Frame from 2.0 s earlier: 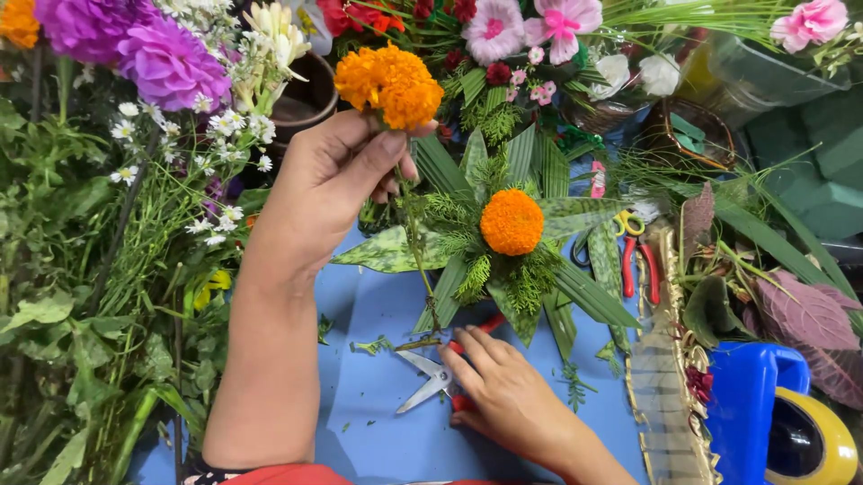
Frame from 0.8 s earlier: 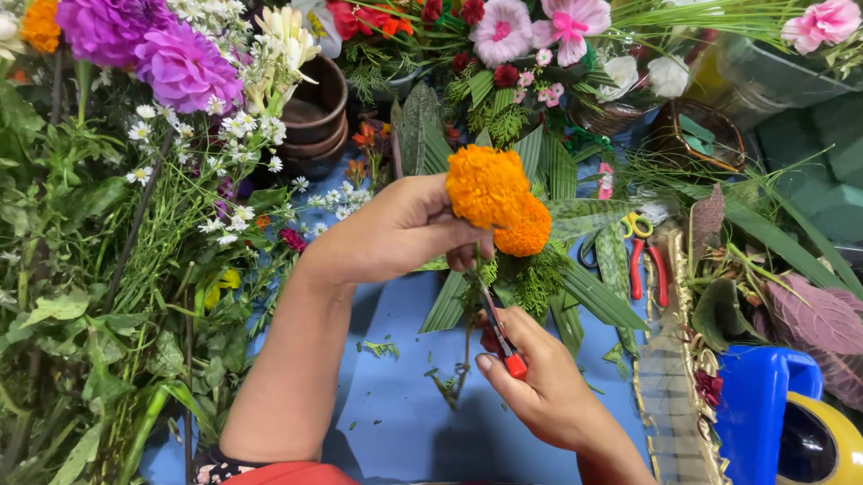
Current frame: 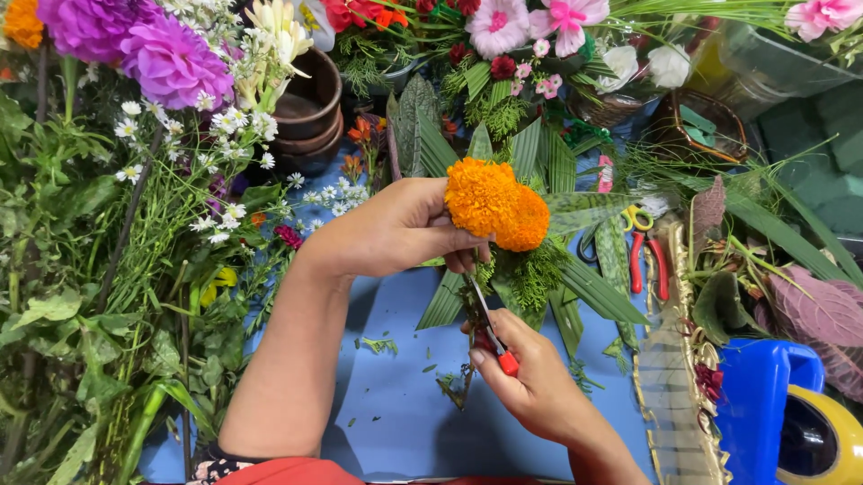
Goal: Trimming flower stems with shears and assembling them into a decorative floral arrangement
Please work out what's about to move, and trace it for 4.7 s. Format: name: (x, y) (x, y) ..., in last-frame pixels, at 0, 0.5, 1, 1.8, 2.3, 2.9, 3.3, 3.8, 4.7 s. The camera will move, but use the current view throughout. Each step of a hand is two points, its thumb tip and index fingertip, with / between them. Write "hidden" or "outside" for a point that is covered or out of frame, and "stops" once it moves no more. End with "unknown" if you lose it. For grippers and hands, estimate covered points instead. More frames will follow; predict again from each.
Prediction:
red-handled shears: (494, 342) (495, 349) (494, 346) (491, 344) (537, 345) (587, 330) (599, 324) (610, 324) (620, 325)
orange marigold with stem: (480, 201) (472, 195) (471, 198) (470, 194) (450, 172) (339, 210) (351, 228) stops
left hand: (480, 239)/(490, 233) (478, 236)/(489, 225) (475, 237)/(488, 230) (474, 231)/(485, 228) (437, 207)/(430, 213) (333, 231)/(320, 242) (346, 239)/(342, 221) (17, 70)/outside unknown
right hand: (476, 351)/(466, 336) (475, 362)/(465, 339) (474, 355)/(474, 341) (471, 354)/(471, 335) (515, 364)/(508, 330) (563, 342)/(560, 315) (578, 335)/(574, 307) (585, 337)/(584, 309) (595, 339)/(593, 308)

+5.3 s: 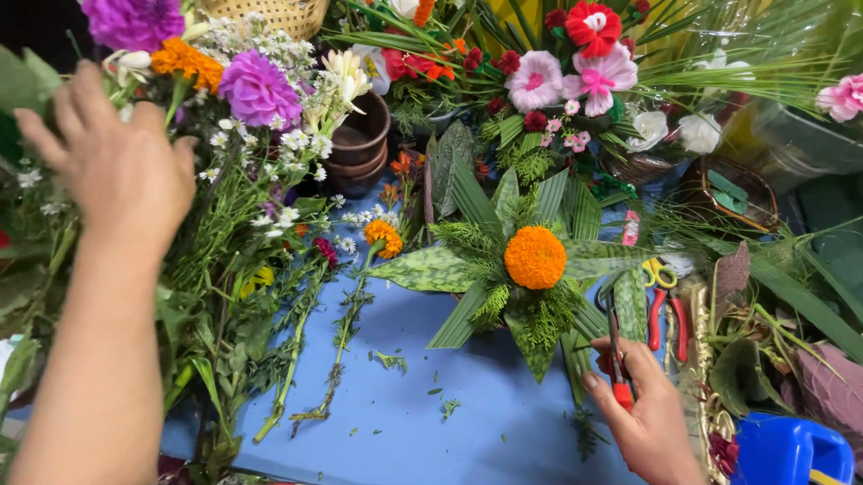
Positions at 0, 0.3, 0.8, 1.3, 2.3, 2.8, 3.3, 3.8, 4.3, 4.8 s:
orange marigold with stem: (186, 69) (168, 34) (292, 103) (387, 155) (368, 211) stops
purple dahlia with long stem: (132, 19) (132, 19) (132, 19) (132, 19) (132, 19) (218, 78) (288, 127) (351, 171) (170, 85) (95, 49)
bunch of white daisies and leafy stems: (196, 222) (196, 222) (196, 222) (196, 222) (167, 222) (179, 220) (192, 217) (210, 213) (122, 195) (135, 220)
left hand: (192, 139)/(152, 126) (161, 91)/(145, 100) (99, 4)/(144, 37) (366, 199)/(376, 215) (142, 199)/(40, 139) unknown

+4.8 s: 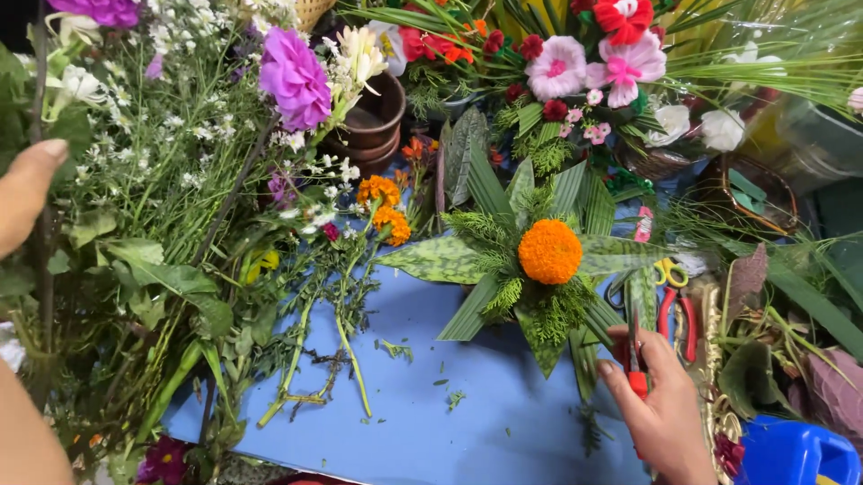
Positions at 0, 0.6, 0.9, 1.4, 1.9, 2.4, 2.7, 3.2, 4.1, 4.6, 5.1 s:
red-handled shears: (634, 358) (726, 364) (762, 400) (723, 379) (710, 370) (702, 366) (698, 366) (595, 380) (517, 385) (503, 385) (484, 411)
orange marigold with stem: (378, 194) (378, 194) (378, 194) (376, 208) (380, 226) (371, 182) (391, 176) (432, 134) (497, 201) (491, 203) (447, 234)
purple dahlia with long stem: (94, 9) (120, 14) stops
bunch of white daisies and leafy stems: (135, 195) (170, 194) stops
left hand: (49, 139)/(61, 145) (348, 336)/(347, 297) (345, 281)/(357, 258) (350, 278)/(352, 260) (349, 287)/(336, 258) (331, 251)/(339, 227) (355, 246)/(366, 228) (434, 227)/(437, 209) (498, 277)/(497, 264) (493, 277)/(491, 265) (456, 304)/(455, 296)
right hand: (605, 366)/(610, 337) (717, 381)/(688, 334) (772, 424)/(720, 367) (732, 403)/(691, 353) (719, 393)/(673, 346) (709, 389)/(666, 344) (704, 398)/(662, 348) (593, 413)/(553, 374) (494, 398)/(503, 399) (484, 397)/(504, 406) (463, 427)/(471, 425)

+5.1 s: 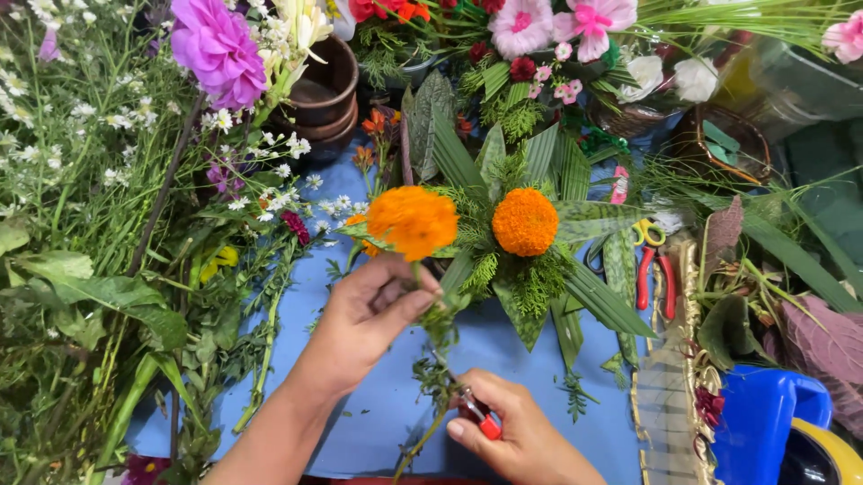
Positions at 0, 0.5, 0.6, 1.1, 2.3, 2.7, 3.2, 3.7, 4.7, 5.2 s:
red-handled shears: (469, 403) (440, 408) (432, 413) (446, 410) (465, 405) (467, 402) (464, 383) (460, 378) (529, 357) (502, 388)
orange marigold with stem: (361, 236) (361, 236) (361, 236) (361, 236) (361, 236) (318, 219) (360, 219) (387, 226) (429, 258) (443, 226)
orange marigold with stem: (411, 225) (343, 240) (323, 241) (317, 226) (318, 232) (335, 241) stops
left hand: (431, 297)/(429, 288) (378, 312)/(375, 302) (361, 308)/(360, 296) (307, 285)/(307, 271) (331, 277)/(325, 281) (301, 274)/(293, 280) (383, 274)/(379, 269) (414, 276)/(416, 274) (462, 303)/(469, 303) (462, 282)/(470, 281)
right hand: (448, 423)/(458, 418) (422, 427)/(447, 426) (419, 434)/(443, 430) (428, 440)/(444, 419) (444, 436)/(456, 410) (445, 433)/(452, 402) (441, 407)/(445, 384) (439, 396)/(444, 380) (498, 357)/(494, 359) (482, 403)/(482, 393)

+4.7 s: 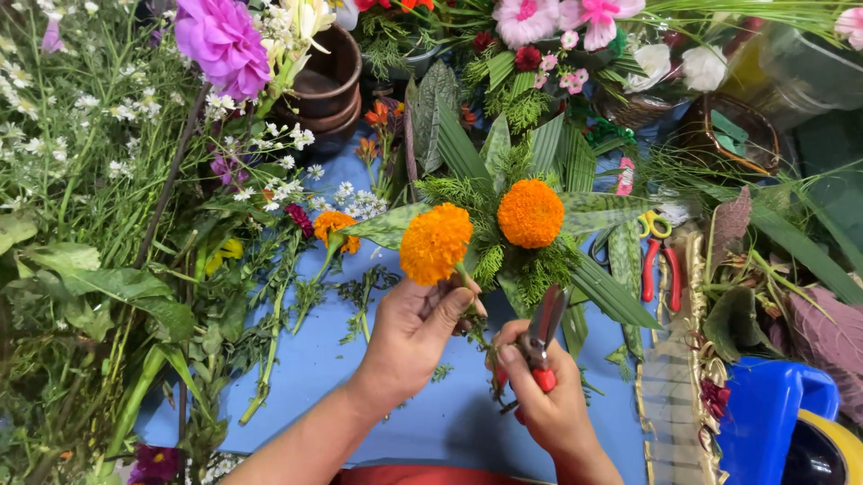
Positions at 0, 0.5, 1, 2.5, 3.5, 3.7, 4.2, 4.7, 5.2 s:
red-handled shears: (535, 348) (510, 378) (497, 377) (489, 396) (603, 339) (601, 326) (610, 322) stops
orange marigold with stem: (437, 247) (448, 214) (446, 215) (425, 242) (376, 227) (427, 251) (519, 306) (585, 346) (701, 231)
left hand: (468, 294)/(476, 293) (468, 272)/(477, 271) (468, 272)/(473, 268) (446, 296)/(453, 297) (385, 293)/(394, 287) (419, 311)/(425, 309) (481, 348)/(488, 344) (533, 356)/(539, 334) (542, 299)/(547, 248)
right hand: (505, 348)/(500, 350) (489, 392)/(488, 384) (473, 390)/(482, 389) (462, 410)/(491, 413) (569, 350)/(611, 334) (564, 329)/(608, 333) (591, 359)/(584, 353) (530, 365)/(535, 337) (651, 230)/(650, 224)

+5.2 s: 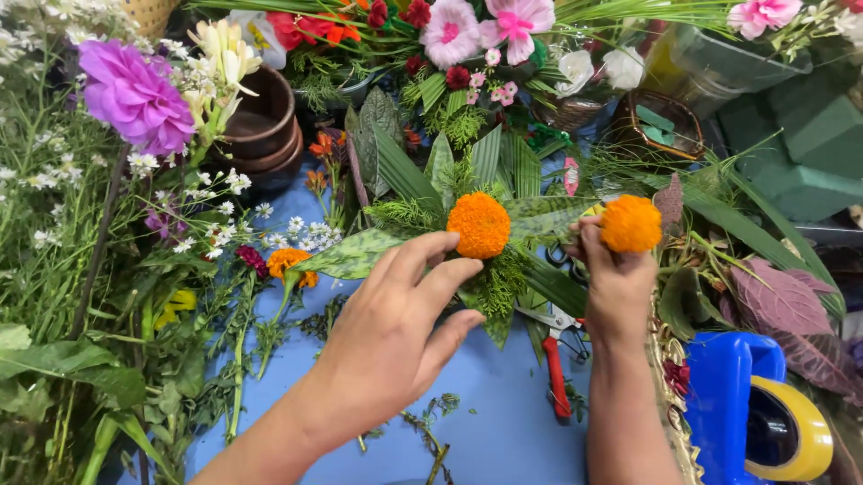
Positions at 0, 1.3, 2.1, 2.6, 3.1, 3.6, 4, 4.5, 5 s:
orange marigold with stem: (628, 226) (568, 204) (562, 204) (549, 206) (551, 210) (549, 210) (546, 209) (552, 206) (576, 199)
left hand: (478, 316)/(477, 266) (467, 240)/(486, 197) (456, 240)/(480, 199) (454, 240)/(477, 199) stops
right hand: (586, 230)/(584, 225) (529, 217)/(529, 216) (523, 224)/(525, 221) (509, 225)/(511, 222) (504, 225)/(509, 226) (506, 228)/(508, 221) (506, 229)/(508, 224) (508, 223)/(511, 223) (528, 210)/(524, 221)

